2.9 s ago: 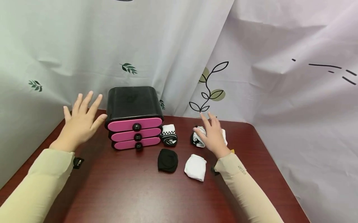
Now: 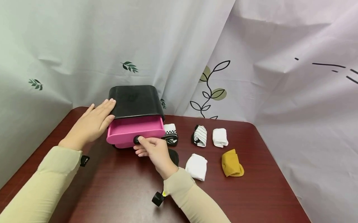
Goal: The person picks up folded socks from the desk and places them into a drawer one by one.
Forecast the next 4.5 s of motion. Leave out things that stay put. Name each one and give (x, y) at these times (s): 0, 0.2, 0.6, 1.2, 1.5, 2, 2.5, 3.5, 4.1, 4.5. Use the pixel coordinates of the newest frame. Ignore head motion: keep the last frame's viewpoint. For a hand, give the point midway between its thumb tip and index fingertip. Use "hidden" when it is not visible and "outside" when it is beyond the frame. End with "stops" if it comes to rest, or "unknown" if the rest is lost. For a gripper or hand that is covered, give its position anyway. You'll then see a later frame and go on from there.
pink drawer with black knob: (136, 133) (136, 134) (136, 138) (137, 143) stops
right hand: (133, 142) (133, 145) (134, 155) (134, 165) (135, 167) (139, 163) (166, 147) (172, 131) (171, 132) (169, 134)

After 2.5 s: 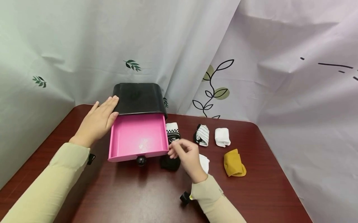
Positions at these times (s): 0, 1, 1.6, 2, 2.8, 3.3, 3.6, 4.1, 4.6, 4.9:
black and white checkered socks: (173, 132) (173, 132) (172, 133) (173, 134) (177, 127) (178, 120) (172, 117) (150, 123) (134, 133) (128, 137)
right hand: (168, 146) (174, 130) (173, 131) (171, 133) (179, 125) (180, 116) (174, 114) (153, 119) (135, 129) (129, 133)

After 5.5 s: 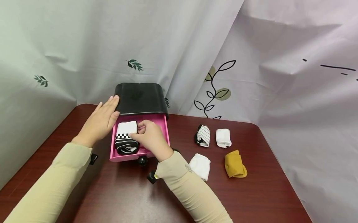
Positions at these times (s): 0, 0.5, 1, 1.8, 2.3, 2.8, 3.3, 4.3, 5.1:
white socks with thin black stripes: (203, 136) (203, 136) (203, 136) (203, 136) (203, 136) (204, 135) (203, 136) (199, 134) (197, 129)
right hand: (129, 132) (134, 131) (158, 129) (202, 126) (206, 132) (204, 135) (202, 137) (198, 133) (195, 127)

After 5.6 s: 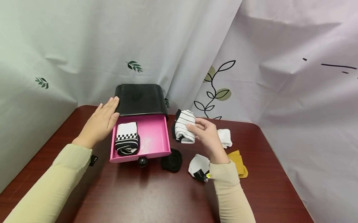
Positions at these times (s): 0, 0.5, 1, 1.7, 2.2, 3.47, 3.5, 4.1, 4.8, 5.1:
white socks with thin black stripes: (185, 126) (164, 128) (152, 131) (152, 133) (154, 132) stops
right hand: (186, 124) (165, 125) (152, 127) (153, 127) (155, 130) (149, 160) (148, 161) (139, 170) (135, 168) (134, 163)

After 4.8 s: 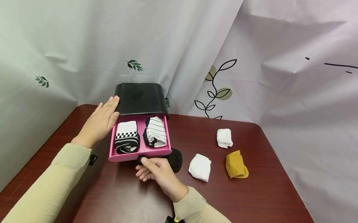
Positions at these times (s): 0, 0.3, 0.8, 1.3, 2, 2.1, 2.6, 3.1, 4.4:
pink drawer with black knob: (140, 140) (140, 137) (140, 133) (140, 126) (141, 121) stops
pink drawer with black knob: hidden hidden hidden (138, 133) (138, 133) (138, 133) (138, 133) (140, 131) (141, 141)
right hand: (134, 167) (134, 162) (134, 150) (134, 136) (134, 128) (134, 128) (138, 136) (135, 138) (137, 155)

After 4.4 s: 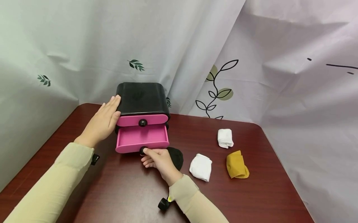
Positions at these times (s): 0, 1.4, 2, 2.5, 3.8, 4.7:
pink drawer with black knob: (143, 140) (142, 153) stops
black folded socks: (176, 157) (176, 157) (176, 157) (176, 157) (174, 157) (176, 145)
right hand: (138, 155) (138, 186) (154, 176) (175, 149) (170, 159) (175, 143)

